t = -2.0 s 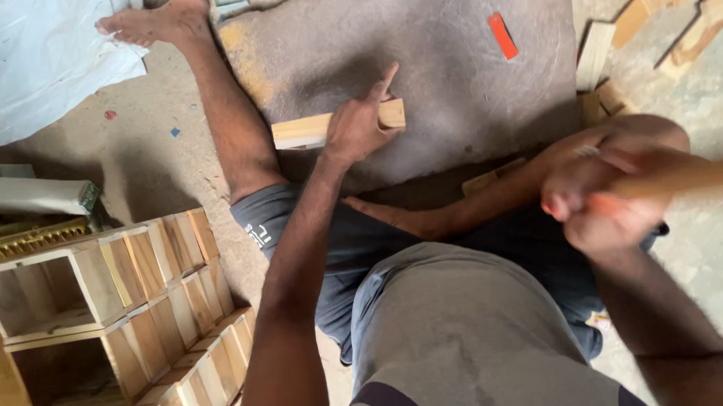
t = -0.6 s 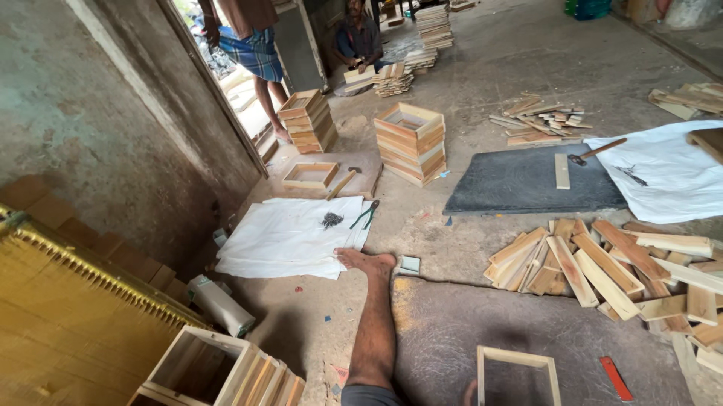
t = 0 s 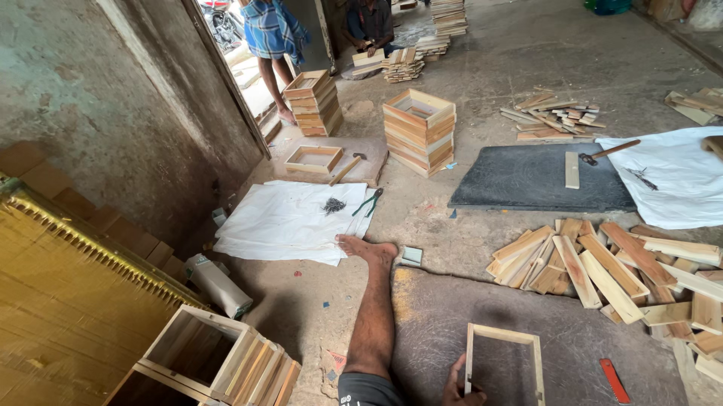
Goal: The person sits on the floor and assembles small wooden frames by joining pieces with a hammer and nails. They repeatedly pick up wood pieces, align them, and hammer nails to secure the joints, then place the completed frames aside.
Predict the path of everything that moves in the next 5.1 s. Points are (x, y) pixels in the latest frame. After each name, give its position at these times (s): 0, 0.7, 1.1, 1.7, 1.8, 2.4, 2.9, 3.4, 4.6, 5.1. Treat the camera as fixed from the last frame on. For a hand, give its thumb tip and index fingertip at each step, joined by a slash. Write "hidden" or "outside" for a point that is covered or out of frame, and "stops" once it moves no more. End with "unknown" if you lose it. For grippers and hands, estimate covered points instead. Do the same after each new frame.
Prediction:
rectangular wooden frame: (504, 370) (502, 370) (507, 380) (199, 293) (161, 328) (124, 388) (163, 367) stops
long pale notched slat: (576, 271) (576, 271) (576, 271) (576, 271) (576, 271) (576, 271) (576, 271) (576, 271) (407, 379) (388, 379)
short pale wooden slat: outside outside outside outside outside outside outside outside outside (706, 401)
left hand: (350, 226)/(348, 247) (482, 396)/(463, 350) (480, 405)/(462, 356) (196, 345)/(154, 327) (144, 371)/(104, 353) (161, 404)/(158, 393) (427, 359)/(424, 335) (448, 359)/(452, 343) (454, 344)/(462, 331) (420, 325)/(435, 325)
right hand: (411, 394)/(410, 383) (421, 395)/(416, 383) (483, 395)/(470, 382) outside/(536, 396) outside/(527, 402) outside outside (562, 368)/(564, 365) outside outside/(708, 401)

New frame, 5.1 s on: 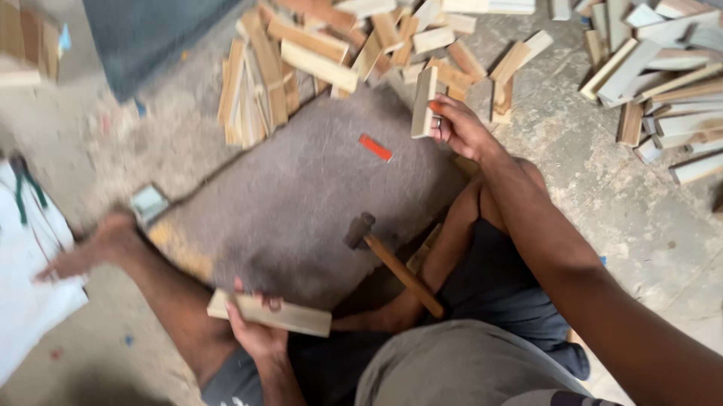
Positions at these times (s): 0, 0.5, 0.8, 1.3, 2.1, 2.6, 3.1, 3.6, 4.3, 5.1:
wooden-handled hammer: (390, 259) (390, 259) (390, 259) (390, 259) (390, 259) (390, 259) (387, 252) (478, 268) (386, 242) (413, 248)
long pale notched slat: (270, 312) (283, 287) (288, 285) (290, 282) (279, 282) (272, 289) (279, 285) (290, 276) (284, 279) (302, 248)
short pale wooden slat: (425, 101) (348, 217) (341, 229) (330, 226) (328, 245) (318, 250) (325, 246) hidden hidden (244, 252)
short streaked wooden slat: (503, 99) (503, 99) (503, 99) (503, 99) (503, 99) (503, 99) (503, 99) (503, 99) (503, 99) (489, 87)
left hand: (226, 296)/(237, 273) (211, 304)/(227, 270) (215, 300)/(232, 266) (212, 298)/(227, 266) (321, 267)/(295, 244) (331, 262)/(311, 242) (329, 261)/(312, 239) (334, 262)/(316, 241) (308, 256)/(281, 241) (262, 269)/(254, 275)
right hand: (435, 102)/(426, 99) (360, 223)/(328, 206) (338, 245)/(334, 248) (327, 225)/(326, 195) (333, 262)/(317, 239) (330, 263)/(314, 237) (381, 261)/(387, 246) (434, 281)/(423, 276) (422, 258)/(426, 246) (492, 86)/(513, 58)

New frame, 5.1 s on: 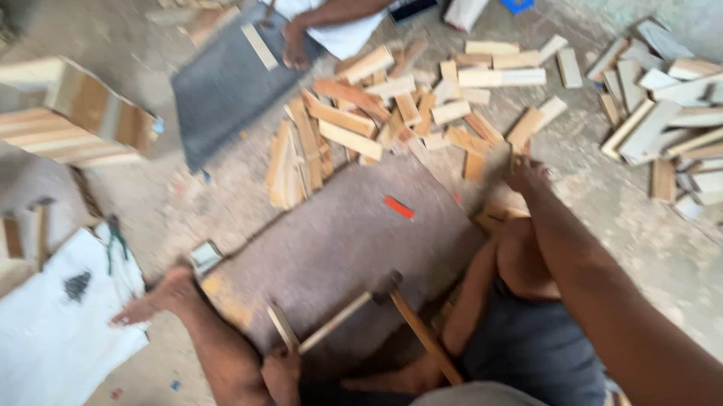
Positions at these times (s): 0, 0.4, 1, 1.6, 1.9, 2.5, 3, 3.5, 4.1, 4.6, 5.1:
long pale notched slat: (336, 321) (316, 311) (331, 330) (334, 345) (334, 345) (334, 345) (334, 345) (334, 345) (334, 346) (219, 382) (308, 351)
short pale wooden slat: (281, 325) (264, 319) (280, 335) (280, 354) (280, 354) (280, 354) (280, 354) (280, 354) (281, 357) (322, 362) hidden
short streaked wooden slat: (498, 165) (485, 96) (590, 111) hidden hidden hidden hidden hidden hidden hidden hidden
short tan wooden slat: (523, 127) (523, 127) (523, 127) (523, 127) (526, 122) (471, 198) (379, 346) (383, 362) (391, 310) (361, 314) (350, 314)
left hand: (295, 340)/(288, 346) (285, 333)/(278, 341) (172, 261)/(112, 326) (167, 250)/(101, 304) (166, 255)/(107, 302) (187, 343)/(140, 377) (367, 362)/(369, 351) (369, 362)/(367, 354) (347, 334)/(339, 325) (179, 382)/(177, 354) (357, 329)/(337, 305)
right hand: (499, 164)/(513, 140) (496, 125)/(488, 108) (550, 143)/(553, 137) (541, 151)/(527, 125) (530, 145)/(529, 136) (469, 209)/(457, 205) (380, 355)/(381, 325) (396, 366)/(376, 347) (394, 305)/(384, 303) (367, 334)/(351, 306) (357, 329)/(343, 303)

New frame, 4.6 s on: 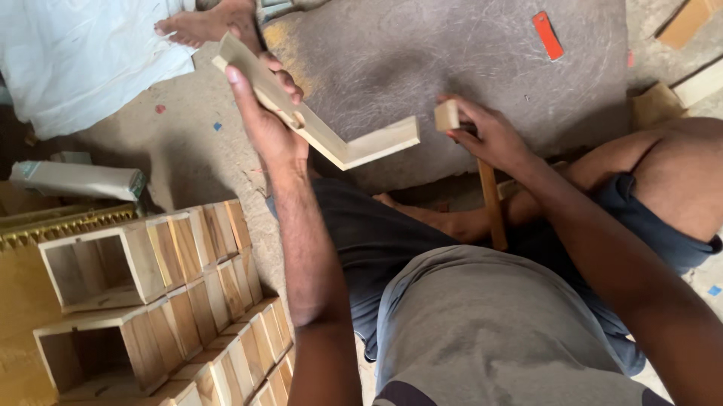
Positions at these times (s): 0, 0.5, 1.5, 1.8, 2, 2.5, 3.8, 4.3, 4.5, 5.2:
wooden-handled hammer: (489, 186) (489, 186) (493, 163) outside (486, 142) (501, 155) (491, 167) (491, 167) (491, 167) (498, 162)
long pale notched slat: (280, 104) (375, 122) (379, 134) (374, 128) (368, 129) (388, 109) (391, 119) (391, 119) (391, 119) (399, 127)
short pale wooden slat: (382, 142) hidden hidden hidden hidden hidden (345, 140) hidden hidden hidden
short tan wooden slat: (447, 115) (456, 100) (463, 114) (461, 107) (460, 101) (457, 87) (444, 89) (444, 89) (444, 89) (450, 91)
long cream notched slat: hidden hidden hidden hidden hidden hidden outside (365, 130) (353, 113) (368, 114)
left hand: (242, 79)/(242, 50) (433, 128)/(425, 91) (436, 130)/(429, 100) (433, 132)/(425, 103) (432, 135)/(426, 103) (414, 129)/(400, 93) (319, 126)/(314, 109) (340, 57)/(348, 22) (412, 89)/(395, 48) (430, 105)/(424, 69)
right hand: (443, 137)/(442, 99) (429, 131)/(429, 95) (482, 176)/(487, 165) (630, 205)/(600, 193) (502, 181)/(513, 170) (490, 183)/(503, 167) outside (462, 223)/(446, 200) (488, 188)/(491, 155) (473, 197)/(488, 168)

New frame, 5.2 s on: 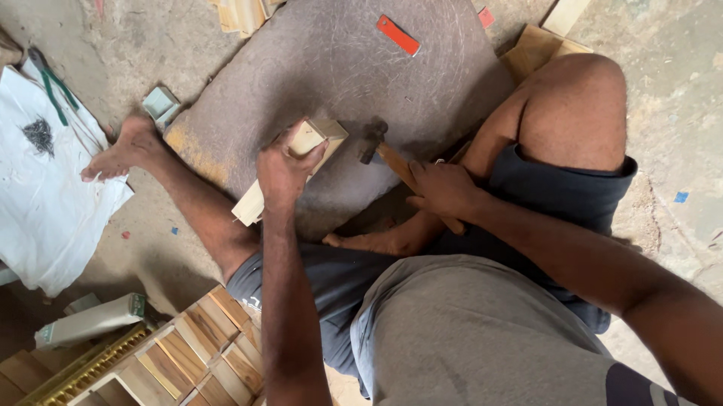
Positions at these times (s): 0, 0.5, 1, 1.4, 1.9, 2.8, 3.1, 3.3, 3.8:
wooden-handled hammer: (403, 170) (406, 165) (410, 159) (543, 216) (485, 177) (414, 150) (413, 147) (422, 147) (407, 149)
long cream notched slat: (279, 173) (282, 168) (286, 167) (301, 166) (299, 153) (298, 170) (291, 182) (283, 180) (291, 186)
left hand: (327, 142)/(306, 115) (330, 142)/(308, 113) (334, 142)/(313, 117) (352, 138)/(296, 92) (354, 129)/(295, 86) (248, 200)/(240, 183) (340, 167)/(308, 131) (343, 148)/(316, 116) (345, 164)/(327, 136)
right hand: (411, 199)/(416, 165) (420, 194)/(421, 167) (419, 182)/(421, 155) (468, 176)/(472, 149) (482, 171)/(471, 146) (427, 172)/(437, 172) (432, 174)/(438, 170) (437, 176)/(438, 163) (405, 182)/(410, 178)

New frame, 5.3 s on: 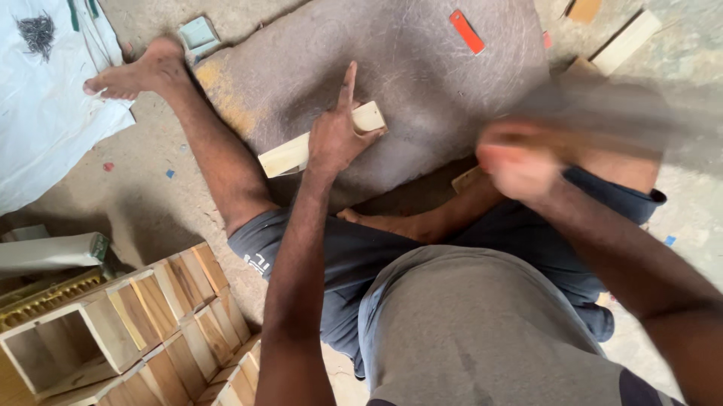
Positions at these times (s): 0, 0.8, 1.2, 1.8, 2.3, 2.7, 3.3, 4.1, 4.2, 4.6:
wooden-handled hammer: (599, 135) (457, 100) (441, 136) (435, 134) stops
long pale notched slat: hidden hidden hidden (447, 98) (143, 158) hidden hidden hidden hidden hidden
short pale wooden slat: hidden hidden hidden (416, 198) (207, 209) hidden hidden hidden hidden hidden
long cream notched slat: (321, 140) (318, 143) (321, 143) (350, 129) (75, 253) hidden hidden hidden hidden hidden
left hand: (385, 131)/(348, 59) (382, 136)/(349, 66) (382, 123)/(373, 110) (386, 167)/(334, 135) (151, 243)/(56, 263) (84, 372)/(57, 394) (256, 185)/(263, 195) (323, 137)/(322, 124) (324, 140)/(324, 125) (334, 130)/(333, 118)
right hand: (486, 158)/(478, 145) (473, 148)/(483, 133) (453, 170)/(464, 140) (436, 151)/(455, 99) (419, 240)/(398, 223) (425, 201)/(409, 178) (399, 257)/(397, 243) outside outside outside

